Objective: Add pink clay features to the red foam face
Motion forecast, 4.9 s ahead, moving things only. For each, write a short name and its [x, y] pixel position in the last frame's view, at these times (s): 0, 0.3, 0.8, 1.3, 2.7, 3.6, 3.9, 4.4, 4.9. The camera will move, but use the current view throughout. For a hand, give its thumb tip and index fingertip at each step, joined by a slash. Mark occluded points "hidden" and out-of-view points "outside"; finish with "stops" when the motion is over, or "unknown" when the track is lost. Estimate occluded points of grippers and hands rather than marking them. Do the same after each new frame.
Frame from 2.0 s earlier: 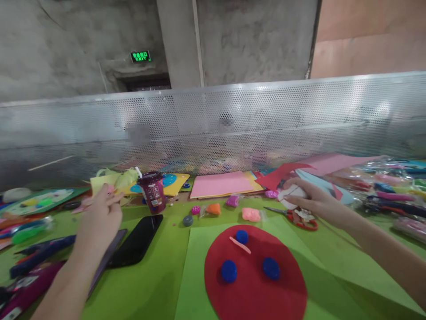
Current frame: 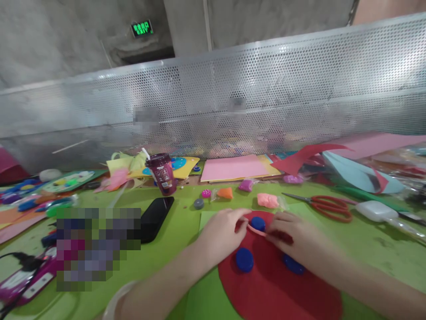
thin pink clay strip: [256, 231] [257, 232] [257, 232] [259, 232] [260, 230] [254, 229] [257, 230] [259, 230] [265, 231]
left hand: [244, 222]/[252, 212] [247, 222]/[255, 210] [248, 224]/[256, 210] [249, 230]/[265, 214] [241, 228]/[260, 213] [238, 229]/[251, 199] [245, 237]/[249, 199] [247, 241]/[246, 201] [247, 245]/[248, 203]
right hand: [270, 233]/[267, 239] [269, 229]/[268, 238] [269, 227]/[268, 235] [271, 228]/[271, 235] [285, 241]/[275, 238] [278, 241]/[265, 237] [279, 237]/[264, 230] [282, 236]/[270, 233] [285, 233]/[275, 232]

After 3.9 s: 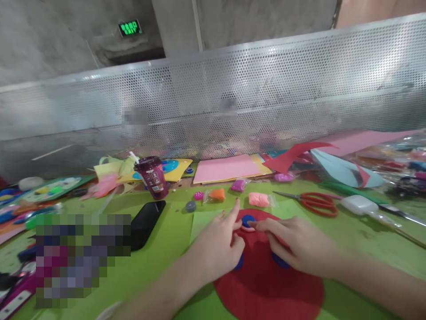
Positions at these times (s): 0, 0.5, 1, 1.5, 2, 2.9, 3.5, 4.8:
thin pink clay strip: [248, 229] [249, 229] [255, 230] [257, 231] [257, 231] [258, 231] [258, 232] [271, 231]
left hand: [236, 238]/[239, 199] [237, 241]/[237, 201] [238, 245]/[238, 203] [239, 253]/[245, 206] [246, 241]/[258, 219] [246, 245]/[259, 230] [249, 250]/[261, 232] [279, 269]/[265, 202]
right hand: [268, 235]/[254, 229] [271, 234]/[260, 232] [273, 231]/[264, 231] [274, 229]/[263, 226] [278, 221]/[265, 215] [278, 222]/[266, 217] [276, 217]/[265, 215] [274, 211]/[266, 213]

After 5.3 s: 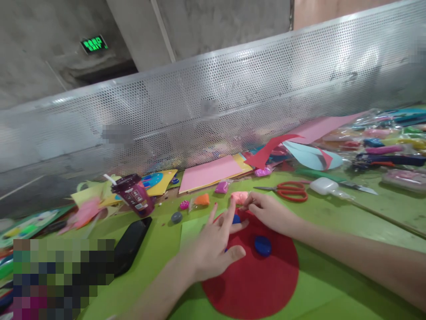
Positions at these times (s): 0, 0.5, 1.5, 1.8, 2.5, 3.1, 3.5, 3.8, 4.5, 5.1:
thin pink clay strip: [242, 226] [233, 228] [227, 228] [231, 228] [232, 229] [230, 228] [234, 227] [230, 228] [230, 227] [235, 229]
right hand: [252, 205]/[245, 208] [248, 221]/[240, 224] [239, 230]/[235, 234] [251, 192]/[246, 201] [249, 211]/[240, 210] [251, 234]/[238, 231] [241, 212]/[235, 190] [234, 223]/[231, 182] [234, 222]/[230, 185] [237, 216]/[234, 187]

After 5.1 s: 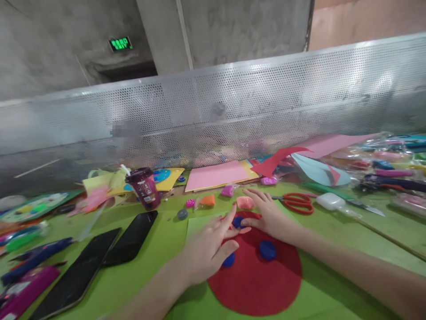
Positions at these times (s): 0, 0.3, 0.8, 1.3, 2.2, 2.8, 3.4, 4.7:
left hand: [240, 240]/[237, 204] [242, 243]/[241, 207] [243, 247]/[239, 203] [244, 252]/[241, 208] [248, 259]/[243, 210] [244, 250]/[240, 204] [240, 244]/[241, 209] [194, 197]/[195, 183]
right hand: [242, 221]/[242, 192] [244, 222]/[242, 193] [252, 204]/[248, 200] [258, 224]/[251, 227] [262, 229]/[257, 232] unknown

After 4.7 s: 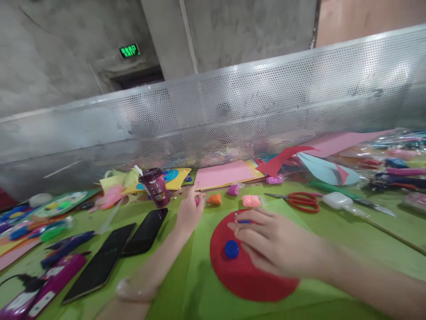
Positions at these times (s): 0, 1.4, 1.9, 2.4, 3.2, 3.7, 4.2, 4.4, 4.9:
orange clay in clear bag: [214, 200] [218, 197] [239, 196] [236, 197] [239, 198] [229, 201] [230, 201] [229, 205] [231, 209]
left hand: [201, 195]/[201, 182] [219, 189]/[216, 182] [226, 188]/[222, 175] [231, 192]/[209, 173] [239, 197]/[216, 172] [239, 202]/[225, 176] [238, 205]/[226, 178] [235, 208]/[223, 176] [233, 208]/[223, 177]
right hand: [248, 248]/[238, 250] [230, 200]/[221, 192] [242, 199]/[231, 180] [243, 206]/[231, 188] [241, 196]/[243, 201] [242, 192]/[241, 196] unknown

